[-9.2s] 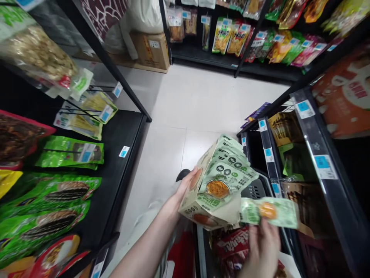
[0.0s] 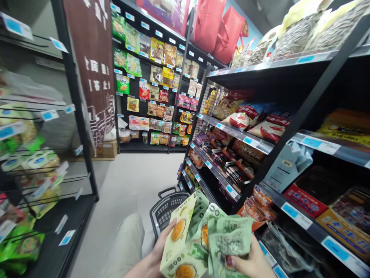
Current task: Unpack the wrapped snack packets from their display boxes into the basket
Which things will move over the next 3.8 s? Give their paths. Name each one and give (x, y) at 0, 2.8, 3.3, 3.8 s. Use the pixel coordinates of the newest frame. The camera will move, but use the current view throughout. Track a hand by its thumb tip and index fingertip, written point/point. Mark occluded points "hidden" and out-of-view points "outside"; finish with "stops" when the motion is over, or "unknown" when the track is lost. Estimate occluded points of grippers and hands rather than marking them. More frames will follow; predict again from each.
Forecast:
green and cream snack display box: (185, 239) (198, 230) (198, 225) (201, 230)
bunch of light green snack packets: (230, 246) hidden hidden (276, 223)
left hand: (181, 220)/(196, 225) (195, 220)/(205, 226) (192, 215)/(201, 216) (193, 217)/(206, 225)

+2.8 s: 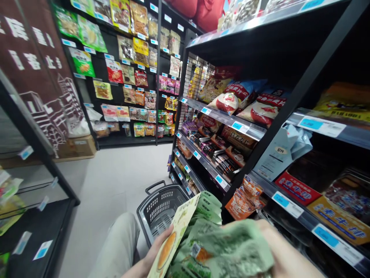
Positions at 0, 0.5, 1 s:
left hand: (178, 225)/(190, 228) (170, 224)/(183, 221) (172, 226)/(191, 229)

